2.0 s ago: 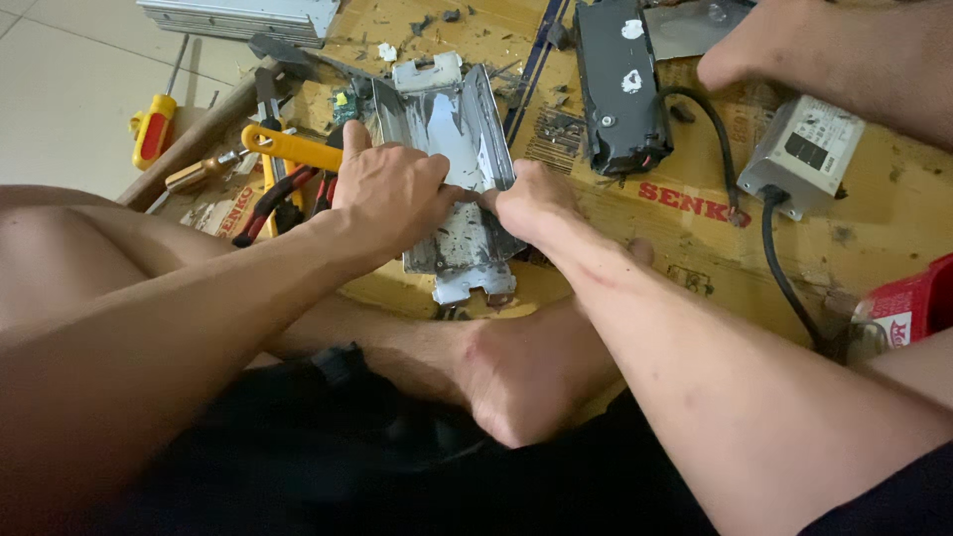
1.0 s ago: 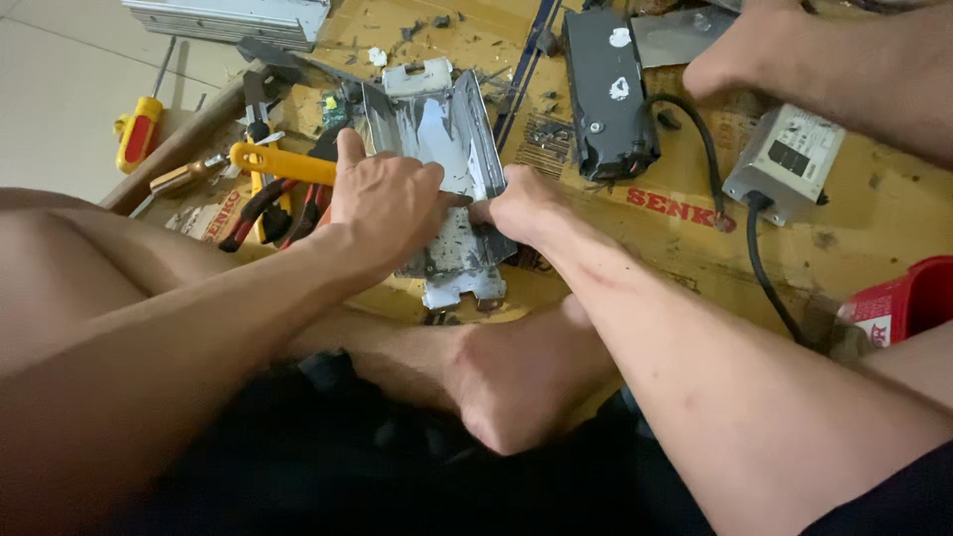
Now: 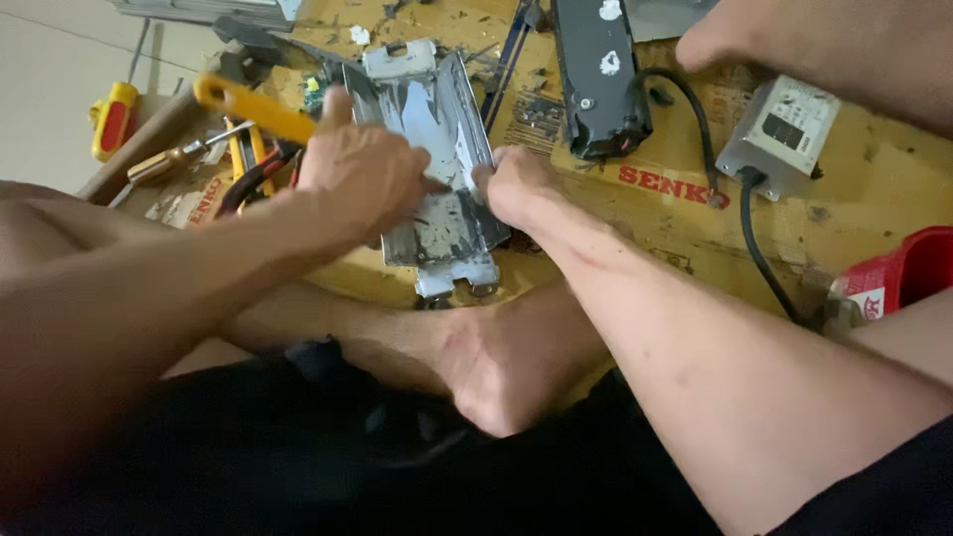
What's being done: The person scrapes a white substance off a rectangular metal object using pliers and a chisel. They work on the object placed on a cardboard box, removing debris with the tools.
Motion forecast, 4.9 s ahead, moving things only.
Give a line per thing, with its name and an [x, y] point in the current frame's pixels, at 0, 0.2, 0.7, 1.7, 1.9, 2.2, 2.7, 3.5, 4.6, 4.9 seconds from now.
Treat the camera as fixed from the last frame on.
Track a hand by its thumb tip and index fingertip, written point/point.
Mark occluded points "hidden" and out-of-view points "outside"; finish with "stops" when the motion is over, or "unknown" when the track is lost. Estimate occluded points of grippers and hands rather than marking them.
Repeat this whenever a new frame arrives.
open rectangular metal casing: [438, 164] [445, 159] [445, 158] [442, 160] [443, 159] [441, 156] [448, 161] [460, 164] [438, 161] [465, 137]
yellow-handled knife: [298, 127] [318, 139] [324, 133] [302, 142] [310, 146] [319, 150] [319, 136] [330, 132] [314, 156] [169, 184]
left hand: [416, 188]/[379, 202] [420, 186]/[405, 194] [427, 193]/[412, 201] [405, 186]/[402, 191] [410, 193]/[409, 200] [421, 195]/[414, 201] [410, 186]/[397, 186] [412, 186]/[413, 193] [448, 218]/[412, 221] [353, 128]/[313, 159]
right hand: [480, 169]/[482, 191] [485, 178]/[488, 199] [480, 183]/[486, 197] [482, 185]/[488, 193] [480, 183]/[485, 194] [477, 181]/[488, 192] [481, 171]/[484, 189] [474, 176]/[479, 199] [473, 181]/[487, 197] [497, 157]/[515, 165]

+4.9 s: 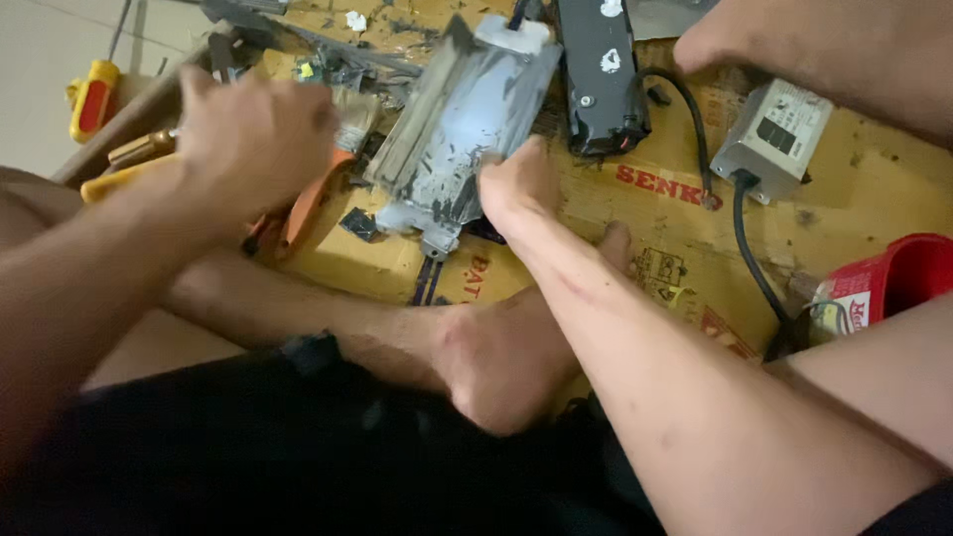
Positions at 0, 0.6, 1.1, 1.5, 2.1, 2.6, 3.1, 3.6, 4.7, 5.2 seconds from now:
open rectangular metal casing: [465, 131] [475, 118] [474, 129] [470, 121] [468, 118] [463, 122] [455, 118] [427, 108] [475, 81] [478, 78]
yellow-handled knife: [156, 170] hidden hidden hidden [203, 207] [197, 234] [235, 181] [239, 175] outside outside
left hand: [352, 118]/[309, 148] [317, 178]/[295, 177] [299, 142]/[264, 114] [323, 142]/[331, 143] [365, 206]/[328, 203] [404, 221]/[364, 250] [358, 178]/[367, 185] [354, 160]/[357, 173] [466, 118]/[442, 91] [455, 112]/[451, 95]
right hand: [497, 152]/[514, 161] [532, 141]/[535, 127] [506, 178]/[519, 171] [503, 176]/[519, 141] [509, 152]/[508, 137] [507, 149]/[506, 131] [503, 144]/[498, 121] [472, 176]/[460, 84] [560, 125]/[525, 103] [547, 122]/[541, 72]

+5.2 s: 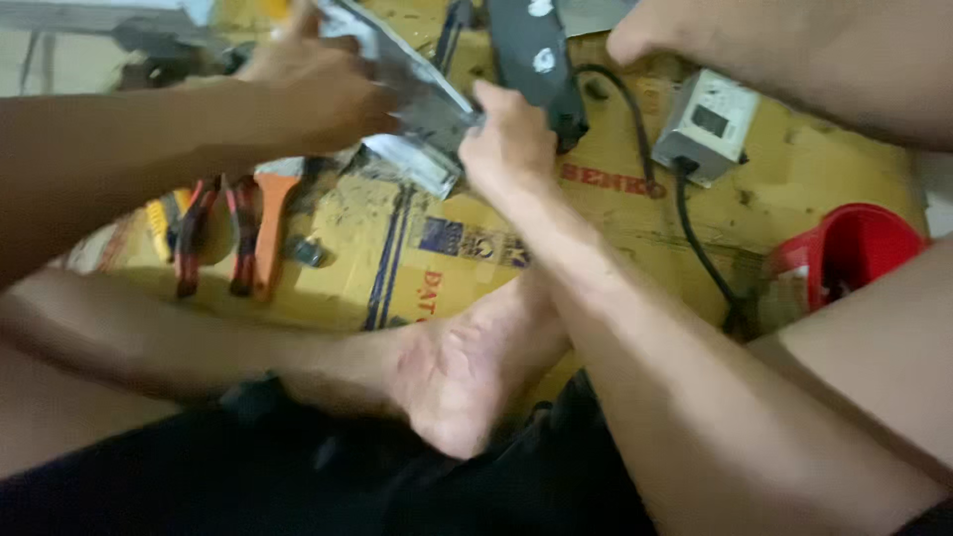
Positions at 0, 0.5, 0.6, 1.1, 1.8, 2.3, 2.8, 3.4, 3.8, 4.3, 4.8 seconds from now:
open rectangular metal casing: [410, 95] [397, 83] [398, 89] [396, 122] stops
yellow-handled knife: [277, 9] [232, 38] [269, 86] hidden hidden hidden [256, 296] [257, 306] [232, 310] [195, 315] [149, 321]
left hand: [391, 131]/[386, 113] [362, 118]/[336, 138] [423, 165]/[380, 168] [320, 222]/[315, 240] [297, 230]/[301, 239] [310, 249]/[309, 249] [347, 218]/[344, 243] [365, 208]/[345, 222] [380, 217]/[354, 223] [317, 221]/[323, 238] [315, 235]/[314, 245]
right hand: [485, 134]/[474, 83] [491, 133]/[465, 119] [492, 144]/[463, 128] [400, 209]/[442, 216] [391, 201]/[440, 205] [394, 200]/[440, 206] [380, 210]/[443, 210] [387, 206]/[446, 209] [386, 200]/[434, 206] stops

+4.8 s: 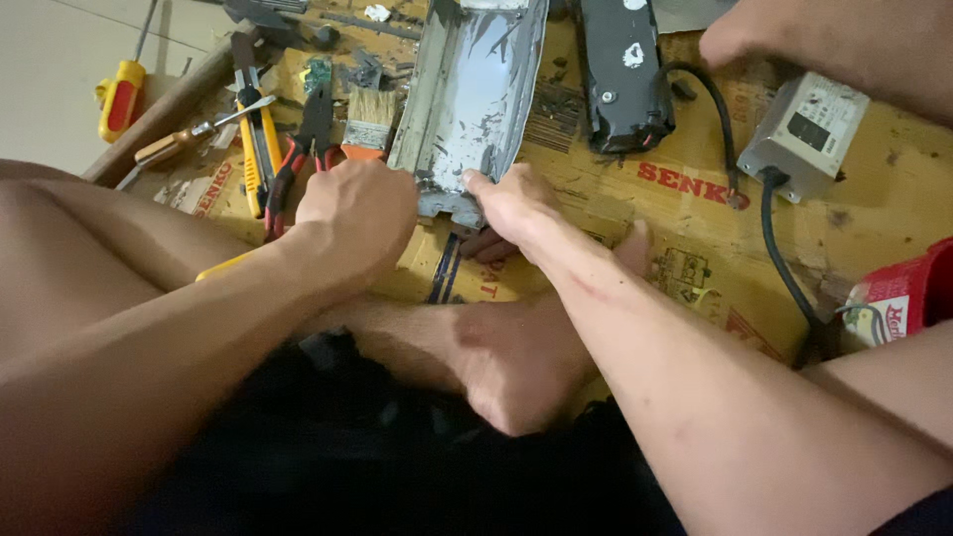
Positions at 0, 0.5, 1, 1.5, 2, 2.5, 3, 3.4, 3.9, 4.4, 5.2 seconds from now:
open rectangular metal casing: [474, 98] [478, 97] [475, 98] [480, 98] [478, 97] [480, 97] [490, 116] [488, 110] [509, 122] [504, 136] [515, 139]
yellow-handled knife: [231, 266] [281, 217] [228, 212] [233, 215] [238, 219] [243, 222] [289, 174] [325, 136] [316, 165] [354, 138] [354, 138]
left hand: [387, 204]/[383, 214] [401, 190]/[405, 208] [392, 227]/[386, 202] [404, 207]/[398, 197] [393, 190]/[393, 211] [404, 183]/[394, 207] [317, 146]/[313, 146] [324, 162]/[324, 145] [318, 111]/[321, 85] [349, 204]/[344, 188] [347, 173]/[334, 159]
right hand: [466, 176]/[506, 190] [460, 180]/[499, 199] [459, 180]/[501, 200] [441, 189]/[474, 220] [464, 175]/[503, 194] [442, 184]/[476, 217] [518, 188]/[551, 179] [478, 191]/[553, 145] [555, 160]/[576, 155] [507, 197]/[556, 184] [514, 183]/[558, 188]

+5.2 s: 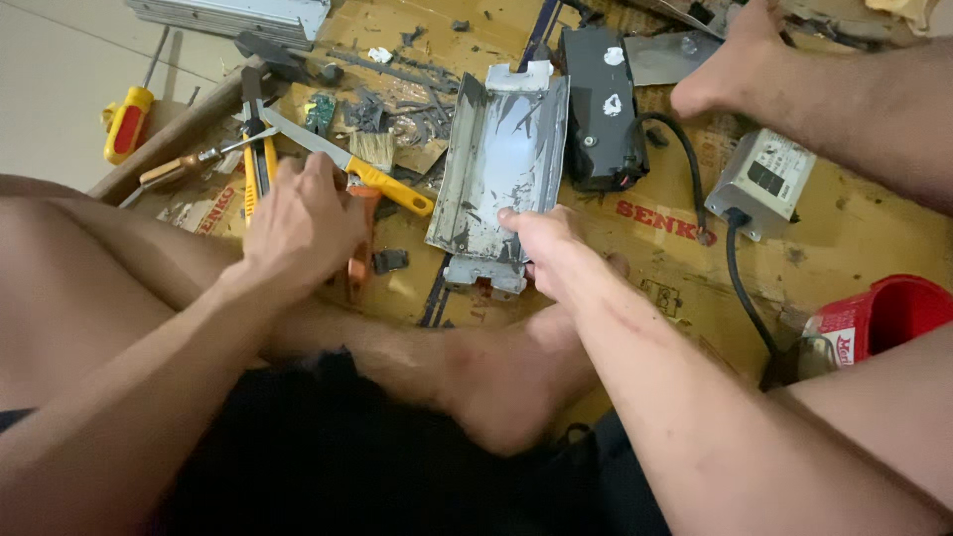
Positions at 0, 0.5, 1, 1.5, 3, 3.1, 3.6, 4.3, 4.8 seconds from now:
small wooden-handled flat screwdriver: [203, 158] [315, 209] [423, 258] [449, 260] hidden hidden hidden hidden hidden
left hand: [347, 204]/[335, 191] [218, 145]/[220, 188] [417, 279]/[414, 267] [423, 292]/[440, 288] [455, 297]/[452, 263] [461, 280]/[451, 259] [477, 265]/[466, 238] [469, 288]/[458, 256] [465, 270]/[455, 242]
right hand: [502, 216]/[542, 221] [506, 219]/[547, 209] [505, 219]/[530, 219] [501, 219]/[539, 216] [513, 209]/[537, 200] stops

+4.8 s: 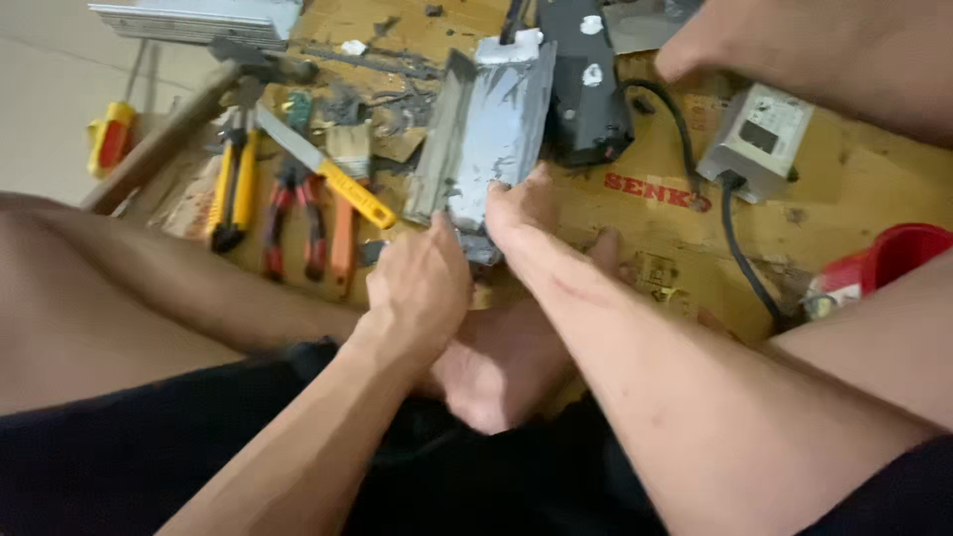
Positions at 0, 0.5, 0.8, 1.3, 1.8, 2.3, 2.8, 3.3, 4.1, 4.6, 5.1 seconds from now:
open rectangular metal casing: [485, 146] [477, 145] [463, 145] [459, 146] [458, 143] [461, 144] stops
left hand: [447, 252]/[437, 226] [407, 244]/[421, 239] [401, 247]/[414, 246] [407, 221]/[408, 234] [410, 265]/[422, 268] [412, 213]/[420, 231] [423, 267]/[424, 233] [420, 283]/[439, 245] [429, 287]/[441, 245] [418, 243]/[426, 222] [418, 251]/[426, 214]
right hand: [498, 195]/[523, 180] [497, 183]/[532, 169] [487, 184]/[528, 160] [482, 185]/[513, 171] [482, 182]/[523, 160] [481, 182]/[522, 165] [481, 183]/[514, 170] [482, 179]/[526, 159] [487, 179]/[517, 165] [485, 182]/[519, 168] [478, 180]/[510, 170]

